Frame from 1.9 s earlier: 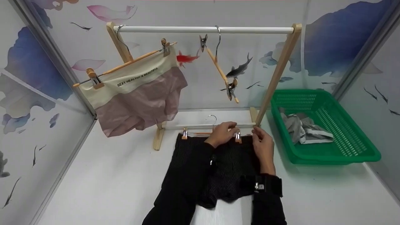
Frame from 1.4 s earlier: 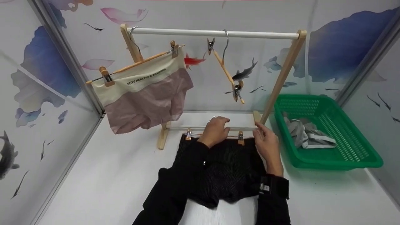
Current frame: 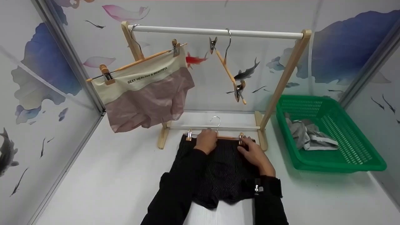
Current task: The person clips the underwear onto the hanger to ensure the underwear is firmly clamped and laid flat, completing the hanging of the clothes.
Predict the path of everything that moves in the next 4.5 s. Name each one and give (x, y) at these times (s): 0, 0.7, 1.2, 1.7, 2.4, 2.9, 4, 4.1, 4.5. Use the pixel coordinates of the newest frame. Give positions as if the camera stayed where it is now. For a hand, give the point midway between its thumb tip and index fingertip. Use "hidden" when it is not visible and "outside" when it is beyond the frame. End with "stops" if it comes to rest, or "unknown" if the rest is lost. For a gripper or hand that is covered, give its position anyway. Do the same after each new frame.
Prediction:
black ribbed underwear: (224, 170) (224, 169) (230, 160) (237, 161) (246, 166) (250, 154) (252, 149) (252, 149) (261, 140)
wooden clip hanger: (216, 137) (218, 134) (229, 124) (237, 124) (243, 126) (251, 113) (255, 109) (256, 107) (265, 96)
left hand: (218, 140) (218, 132) (228, 122) (238, 123) (243, 124) (250, 119) (255, 112) (256, 111) (264, 100)
right hand: (242, 142) (250, 133) (261, 127) (266, 131) (267, 135) (273, 127) (273, 125) (273, 124) (280, 115)

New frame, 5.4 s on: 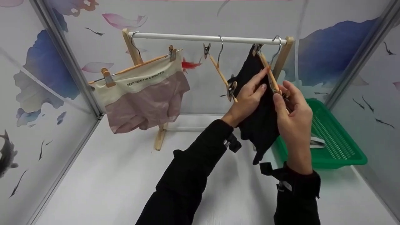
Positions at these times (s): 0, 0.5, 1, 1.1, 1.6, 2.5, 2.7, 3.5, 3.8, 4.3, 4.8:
black ribbed underwear: (259, 116) (261, 116) (260, 115) (260, 116) (261, 116) (266, 98) stops
gray underwear with white trim: (316, 142) (316, 142) (316, 142) (316, 142) (316, 142) (316, 142) (316, 142) (316, 142) (305, 131) (296, 127) (295, 128)
left hand: (269, 77) (269, 77) (269, 77) (269, 78) (269, 84) (275, 119) (287, 134) (299, 136) (293, 137) (290, 138) (289, 138)
right hand: (281, 88) (280, 88) (281, 89) (280, 89) (280, 90) (302, 89) (300, 89) (296, 112) (295, 119) (291, 132) (288, 134)

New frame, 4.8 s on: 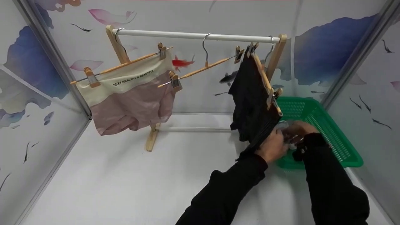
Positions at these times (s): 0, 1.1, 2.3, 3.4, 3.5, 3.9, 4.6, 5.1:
gray underwear with white trim: (286, 133) (311, 126) (197, 159) (192, 169) (190, 169) (187, 169) (187, 170) (189, 173)
left hand: (284, 139) (305, 124) (200, 141) (176, 151) (168, 153) (158, 163) (164, 159) (168, 152)
right hand: (283, 134) (319, 103) (226, 132) (218, 144) (217, 143) (213, 150) (213, 148) (211, 154)

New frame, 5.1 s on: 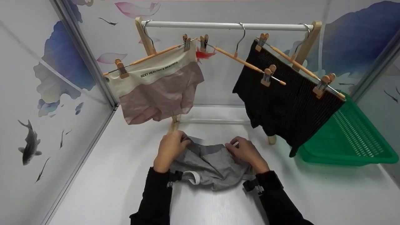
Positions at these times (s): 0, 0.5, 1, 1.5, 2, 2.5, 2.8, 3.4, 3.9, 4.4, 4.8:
gray underwear with white trim: (211, 164) (210, 160) (204, 157) (204, 156) (211, 140) (218, 144) (221, 148) (224, 150) (218, 164) stops
left hand: (191, 143) (188, 130) (180, 123) (173, 121) (167, 120) (169, 122) (169, 124) (174, 126) (181, 137) (182, 136) (188, 134)
right hand: (231, 146) (239, 134) (234, 140) (235, 136) (259, 121) (271, 121) (274, 123) (279, 127) (255, 136) (253, 137) (248, 135)

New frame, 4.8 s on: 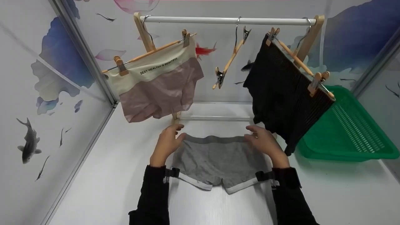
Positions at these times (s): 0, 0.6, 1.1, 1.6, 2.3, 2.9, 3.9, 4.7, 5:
left hand: (189, 131) (210, 156) (206, 163) (207, 164) (205, 162) (210, 148) (191, 71) (201, 70) (206, 72)
right hand: (248, 132) (233, 151) (234, 160) (234, 159) (235, 160) (235, 140) (242, 63) (240, 55) (240, 55)

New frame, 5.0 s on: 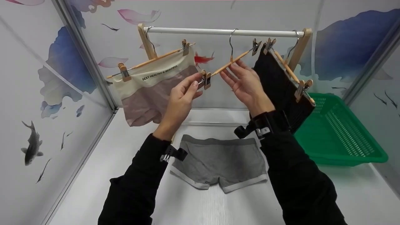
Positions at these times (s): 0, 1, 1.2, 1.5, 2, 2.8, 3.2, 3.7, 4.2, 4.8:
wooden clip hanger: (231, 63) (228, 66) (227, 76) (231, 91) (243, 114) (240, 118) (239, 120) (228, 130) (223, 139) (220, 136)
left hand: (203, 79) (211, 100) (216, 113) (225, 136) (233, 155) (231, 154) (220, 137) (198, 121) (197, 125) (194, 124)
right hand: (235, 63) (230, 67) (230, 76) (233, 93) (244, 115) (241, 118) (239, 120) (231, 132) (227, 140) (235, 135)

